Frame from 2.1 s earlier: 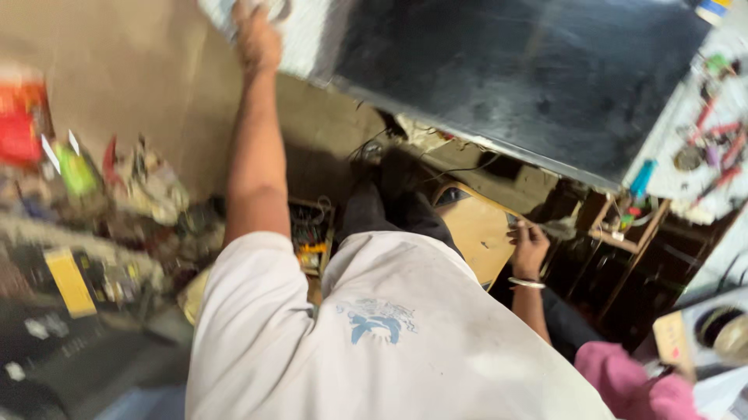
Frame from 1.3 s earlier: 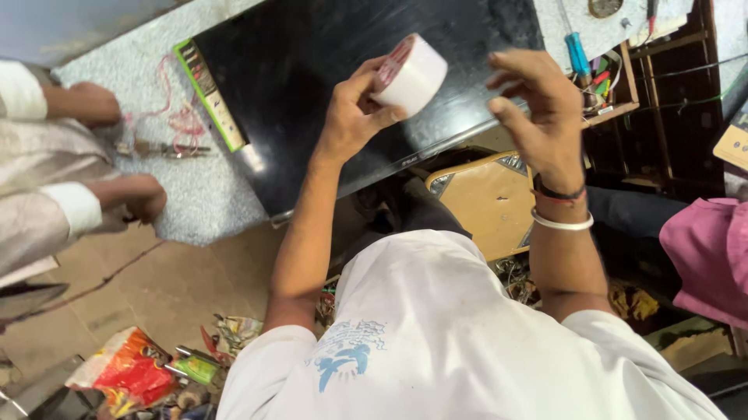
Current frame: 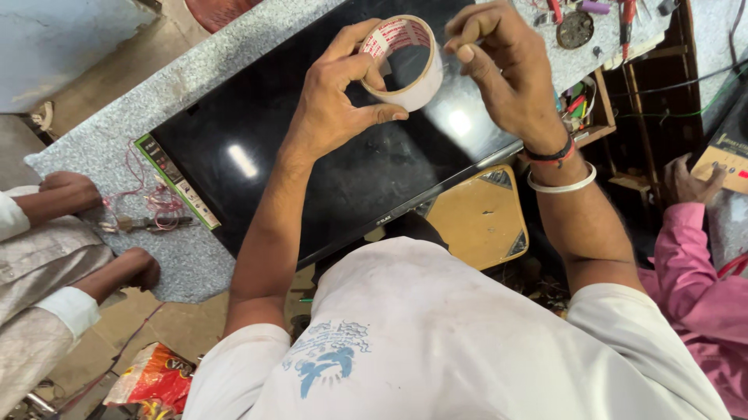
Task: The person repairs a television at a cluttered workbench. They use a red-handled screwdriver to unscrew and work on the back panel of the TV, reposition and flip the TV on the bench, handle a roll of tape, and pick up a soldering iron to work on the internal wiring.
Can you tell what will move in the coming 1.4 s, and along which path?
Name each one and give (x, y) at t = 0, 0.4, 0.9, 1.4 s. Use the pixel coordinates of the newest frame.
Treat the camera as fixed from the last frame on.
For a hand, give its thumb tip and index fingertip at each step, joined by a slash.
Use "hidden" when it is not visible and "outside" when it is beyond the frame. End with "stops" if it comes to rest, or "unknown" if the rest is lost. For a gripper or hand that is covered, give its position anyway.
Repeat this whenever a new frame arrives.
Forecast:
roll of clear whitish tape: (401, 63) (382, 72) (369, 59) (372, 45)
left hand: (407, 118)/(376, 92) (388, 130)/(358, 102) (378, 118)/(346, 92) (377, 105)/(348, 80)
right hand: (458, 53)/(464, 46) (425, 72)/(425, 56) (414, 52)/(418, 47) (420, 53)/(417, 36)

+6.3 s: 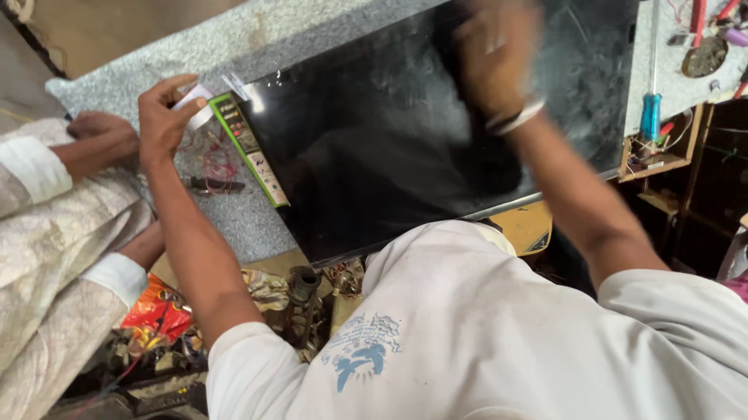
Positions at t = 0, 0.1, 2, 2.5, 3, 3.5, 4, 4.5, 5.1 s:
left hand: (204, 105)/(194, 80) (205, 105)/(193, 81) (193, 110)/(184, 87) (194, 108)/(186, 85) (199, 100)/(190, 77) (198, 100)/(188, 79) (195, 101)/(185, 79) (196, 95)/(183, 73) (262, 76)/(262, 65)
right hand: (457, 30)/outside (332, 132)/(325, 79) unknown

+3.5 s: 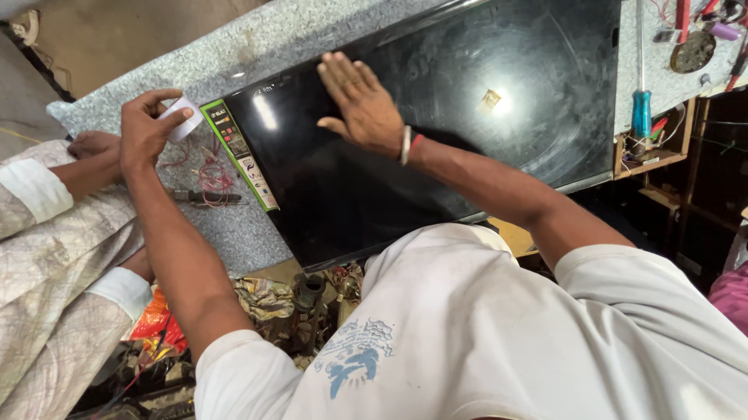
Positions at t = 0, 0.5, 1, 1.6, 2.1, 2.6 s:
left hand: (191, 115)/(181, 95) (188, 116)/(178, 95) (189, 111)/(176, 90) (251, 90)/(250, 79) (248, 89)/(244, 76) (339, 71)/(328, 43)
right hand: (318, 121)/(324, 62) (495, 22)/outside (503, 17)/outside (290, 116)/(282, 60) (390, 59)/(398, 4) (356, 60)/(350, 32)

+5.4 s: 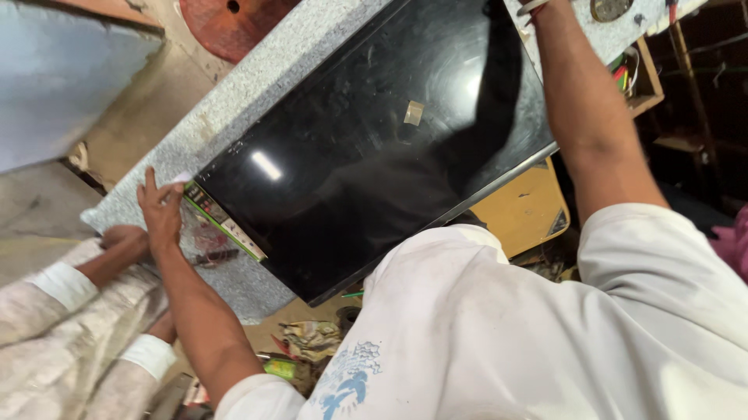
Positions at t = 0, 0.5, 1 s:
roll of clear whitish tape: (178, 187) (184, 192) (165, 197)
left hand: (184, 181)/(181, 180) (186, 176)/(188, 170) (168, 189)/(167, 175)

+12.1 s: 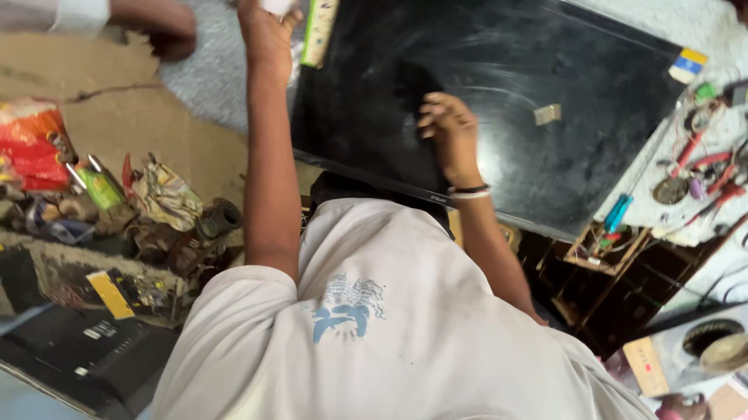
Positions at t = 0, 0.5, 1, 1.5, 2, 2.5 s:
roll of clear whitish tape: (277, 6) (354, 101) (429, 132) (421, 103) (406, 95) (395, 41)
left hand: outside (339, 82)/(371, 83) (437, 161)/(440, 69) (430, 81)/(436, 51) (393, 119)/(399, 76) (389, 91)/(386, 59)
right hand: (438, 109)/(432, 101) (358, 138)/(398, 84) (440, 150)/(511, 114) (431, 129)/(504, 78) (439, 98)/(497, 32) (417, 83)/(521, 46)

